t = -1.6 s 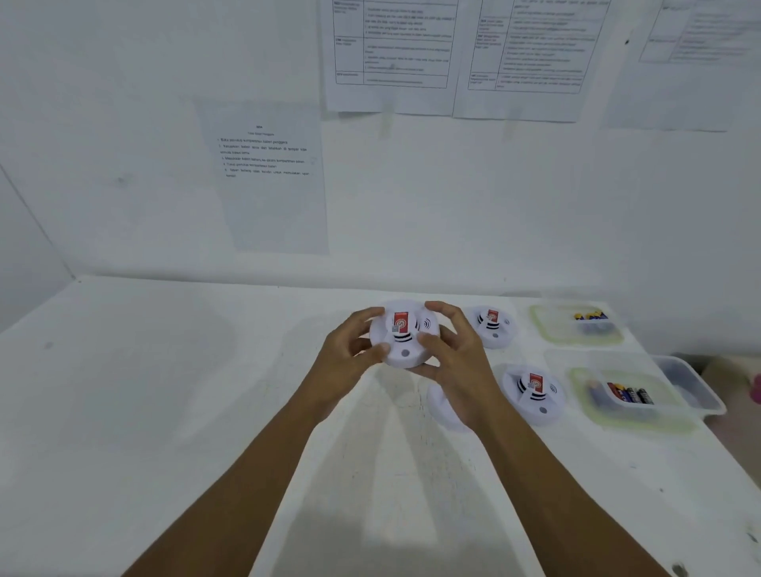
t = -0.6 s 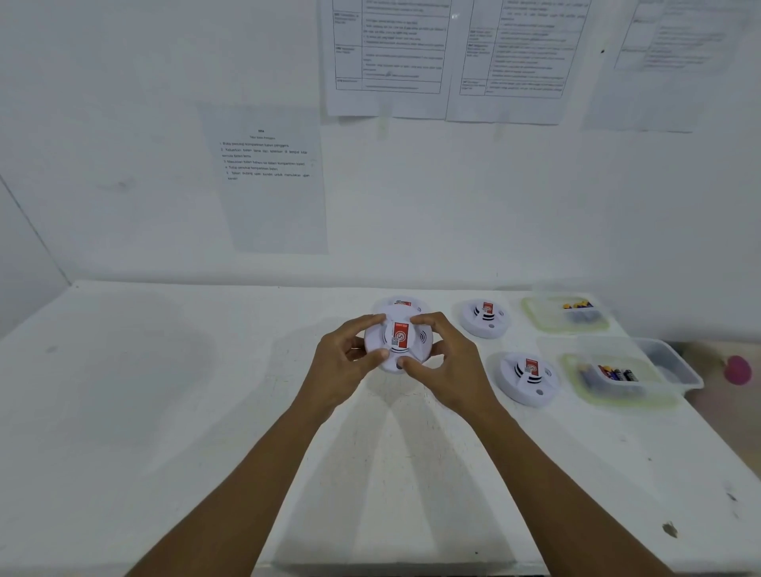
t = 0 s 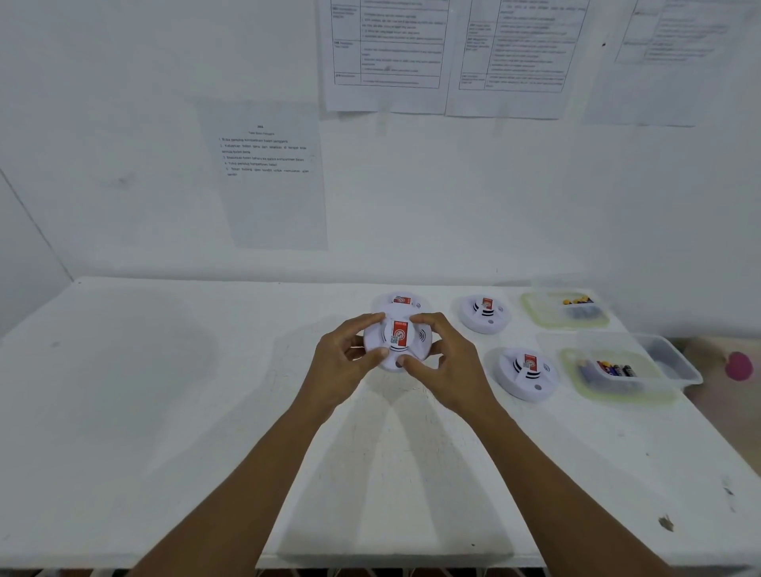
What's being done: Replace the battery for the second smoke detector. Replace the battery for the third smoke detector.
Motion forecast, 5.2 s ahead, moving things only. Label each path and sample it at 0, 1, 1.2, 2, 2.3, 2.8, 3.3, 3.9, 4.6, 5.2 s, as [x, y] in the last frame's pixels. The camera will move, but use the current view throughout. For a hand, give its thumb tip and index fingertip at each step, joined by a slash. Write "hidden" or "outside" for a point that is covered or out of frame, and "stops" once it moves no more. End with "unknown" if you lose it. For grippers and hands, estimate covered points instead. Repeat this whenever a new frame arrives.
white round smoke detector: [397, 338] [399, 348] [399, 346] [397, 343] [395, 345] [390, 347] [385, 352] [372, 396] [385, 382] [385, 382]
white round smoke detector: [401, 301] [401, 301] [401, 301] [401, 301] [401, 301] [401, 301] [401, 301] [401, 301] [401, 301] [416, 300]
left hand: [388, 349]/[383, 315] [386, 354]/[386, 323] [386, 350]/[386, 320] [383, 348]/[384, 318] [381, 350]/[381, 320] [379, 354]/[378, 323] [377, 362]/[372, 328] [365, 400]/[362, 374] [387, 350]/[377, 331] [425, 323]/[413, 293]
right hand: [399, 353]/[411, 319] [414, 351]/[414, 327] [415, 349]/[414, 325] [413, 346]/[412, 322] [408, 347]/[411, 324] [403, 353]/[408, 326] [397, 361]/[403, 333] [383, 401]/[383, 377] [418, 345]/[418, 332] [451, 335]/[443, 333]

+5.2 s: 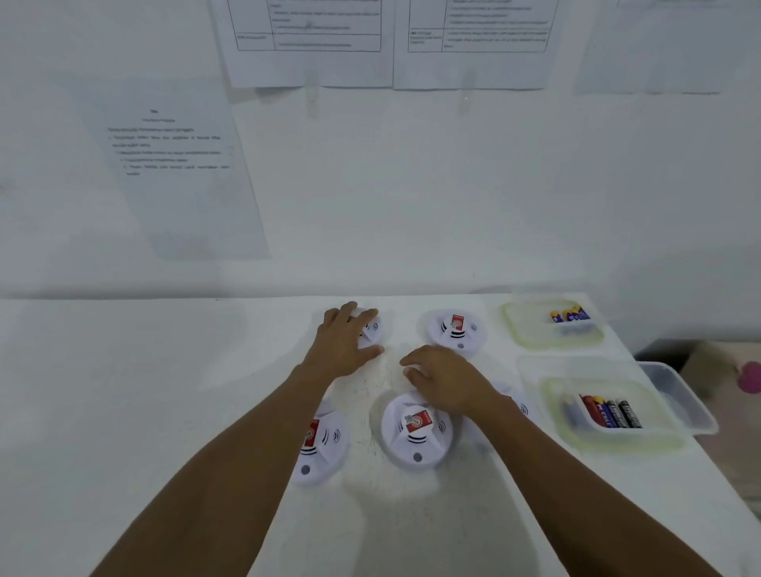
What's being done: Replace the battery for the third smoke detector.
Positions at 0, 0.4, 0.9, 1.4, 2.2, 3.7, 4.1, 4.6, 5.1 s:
white round smoke detector: [366, 327] [378, 328] [400, 341] [330, 334] [330, 334] [577, 361] [576, 357] [578, 349] [578, 348]
white plastic mounting plate: hidden [386, 328] [401, 333] [381, 337] [381, 347] stops
black AA battery: hidden hidden hidden [335, 342] [337, 342] [651, 413] [655, 407] stops
black AA battery: hidden hidden hidden [335, 350] [349, 349] [550, 373] [550, 370] [548, 363] [611, 373]
left hand: [383, 349]/[371, 311] [380, 298]/[378, 281] [375, 306]/[391, 289] [301, 304]/[314, 288] [315, 301]/[330, 288] [542, 323]/[534, 304] [541, 318]/[536, 300] [539, 309]/[536, 286] [543, 309]/[537, 286]
right hand: [408, 368]/[402, 363] [387, 335]/[391, 305] [396, 354]/[413, 313] [403, 322]/[388, 324] [323, 352]/[347, 317] [623, 399]/[630, 399] [622, 369]/[624, 369] [582, 362]/[573, 365] [634, 365]/[643, 366]

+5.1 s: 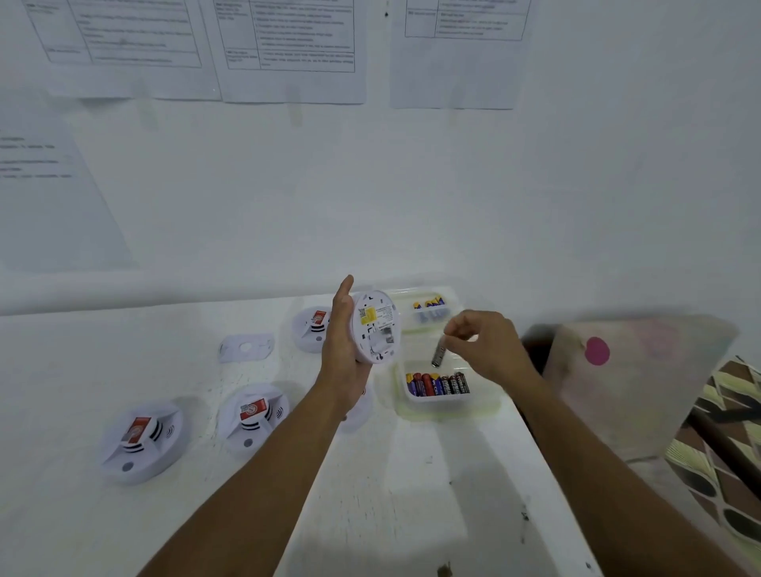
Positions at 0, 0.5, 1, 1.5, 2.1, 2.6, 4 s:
white round smoke detector: [375, 326] [371, 321] [359, 309] [344, 299] [338, 296] [341, 296] [340, 329]
black AA battery: [440, 351] [464, 384] [469, 382] stops
blue and yellow AA battery: hidden [418, 305] [418, 305] [401, 291] [347, 313] [348, 312] [346, 355]
blue and yellow AA battery: hidden hidden hidden [422, 299] [422, 299] [427, 303] [347, 338]
left hand: [353, 295]/[357, 276] [351, 291]/[354, 275] [337, 281]/[349, 271] [322, 273]/[335, 265] [312, 273]/[327, 264] [318, 271]/[332, 262] [317, 301]/[326, 288]
right hand: [443, 340]/[448, 340] [444, 356]/[453, 359] [419, 294]/[418, 291] [402, 280]/[400, 277] [360, 313]/[358, 305] [421, 290]/[417, 285] [336, 340]/[354, 307]

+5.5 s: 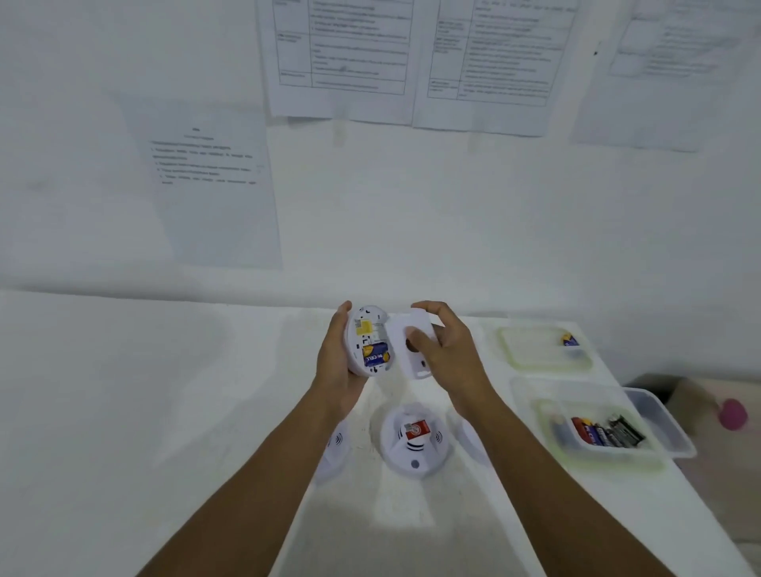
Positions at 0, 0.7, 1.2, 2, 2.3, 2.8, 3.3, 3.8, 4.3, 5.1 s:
white round smoke detector: [369, 340] [401, 345] [388, 339] [389, 329] [409, 327] [415, 332] [418, 327] [415, 326] [415, 326] [411, 335]
white plastic mounting plate: [411, 343] [411, 340] [400, 334] [399, 331] hidden hidden hidden hidden hidden hidden
left hand: [352, 309]/[380, 315] [384, 314]/[422, 318] [371, 311]/[372, 295] [364, 286]/[374, 282] [394, 307]/[387, 290] [406, 339]/[399, 307] [412, 334]/[403, 303] [410, 332]/[401, 302] [409, 330]/[401, 301] [403, 335]/[401, 307]
right hand: [410, 328]/[413, 310] [406, 351]/[412, 327] [392, 331]/[398, 321] [399, 312]/[410, 293] [424, 319]/[428, 298] [417, 348]/[429, 312] [417, 345]/[433, 309] [414, 343]/[430, 310] [425, 336]/[432, 308] [425, 338]/[426, 315]

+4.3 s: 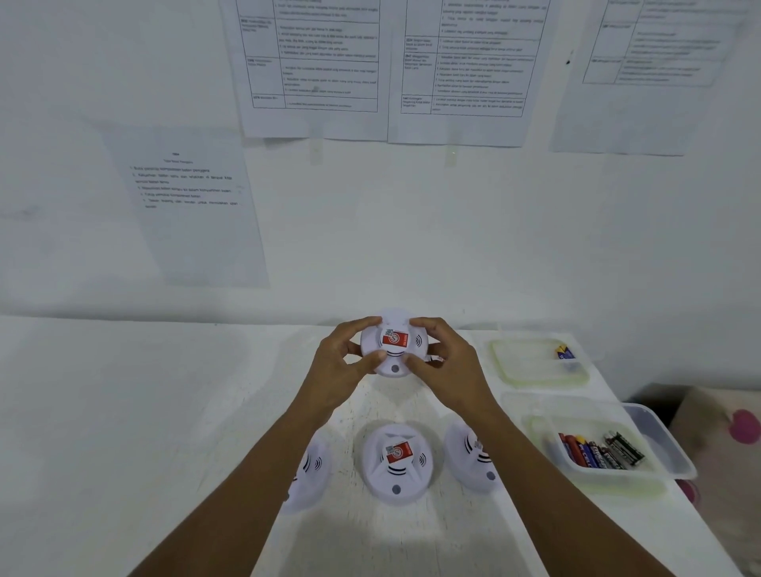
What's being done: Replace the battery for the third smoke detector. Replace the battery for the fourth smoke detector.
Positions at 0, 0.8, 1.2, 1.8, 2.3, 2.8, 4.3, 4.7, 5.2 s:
white round smoke detector: [395, 344] [391, 353] [390, 351] [386, 352] [384, 352] [382, 353] [373, 359] [347, 369] [347, 369]
white round smoke detector: [457, 372] [457, 372] [457, 372] [457, 372] [457, 372] [457, 372] [457, 372] [472, 344] [517, 319]
left hand: [387, 349]/[379, 319] [381, 353]/[379, 325] [381, 353]/[378, 324] [376, 354]/[375, 326] [374, 354]/[372, 327] [371, 358]/[370, 328] [387, 363]/[379, 328] [461, 391]/[445, 341] [434, 313]/[439, 300]
right hand: [403, 355]/[410, 326] [405, 356]/[406, 333] [403, 354]/[406, 331] [399, 354]/[400, 332] [395, 359]/[398, 333] [392, 360]/[396, 334] [425, 347]/[420, 335] [474, 367]/[460, 350] [445, 343]/[447, 317]

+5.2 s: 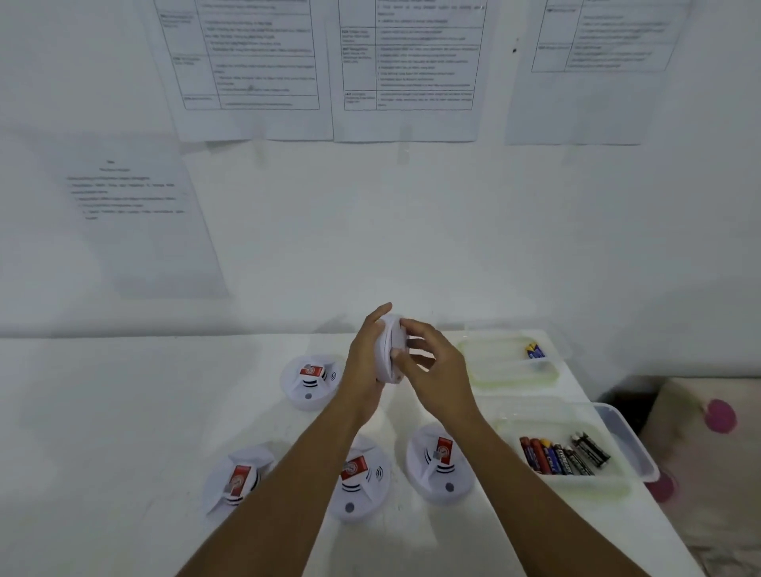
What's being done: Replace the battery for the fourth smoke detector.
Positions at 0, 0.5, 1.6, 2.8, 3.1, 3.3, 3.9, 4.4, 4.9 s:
white round smoke detector: [389, 349] [371, 352] [361, 370] [446, 398] [487, 407] [501, 408] [503, 394] [519, 391] [506, 391]
white plastic mounting plate: [398, 346] [392, 341] hidden hidden hidden hidden [445, 406] stops
black AA battery: hidden [376, 361] [366, 378] [573, 437] [596, 461] [596, 461] hidden hidden hidden
black AA battery: hidden [377, 371] [372, 385] [450, 418] [489, 426] [503, 428] [505, 416] [524, 411] [584, 434]
left hand: [387, 320]/[395, 305] [356, 320]/[373, 312] [342, 341]/[360, 324] [418, 363]/[441, 347] [459, 371]/[473, 354] [476, 375]/[481, 352] [471, 361]/[487, 340] [489, 357]/[505, 335] [477, 359]/[492, 337]
right hand: [400, 350]/[402, 323] [393, 349]/[395, 332] [356, 388]/[372, 357] [556, 412]/[562, 417] [577, 417]/[578, 425] [580, 405]/[576, 411] [524, 410]/[516, 413] [544, 399]/[542, 411] [580, 422]/[586, 418]

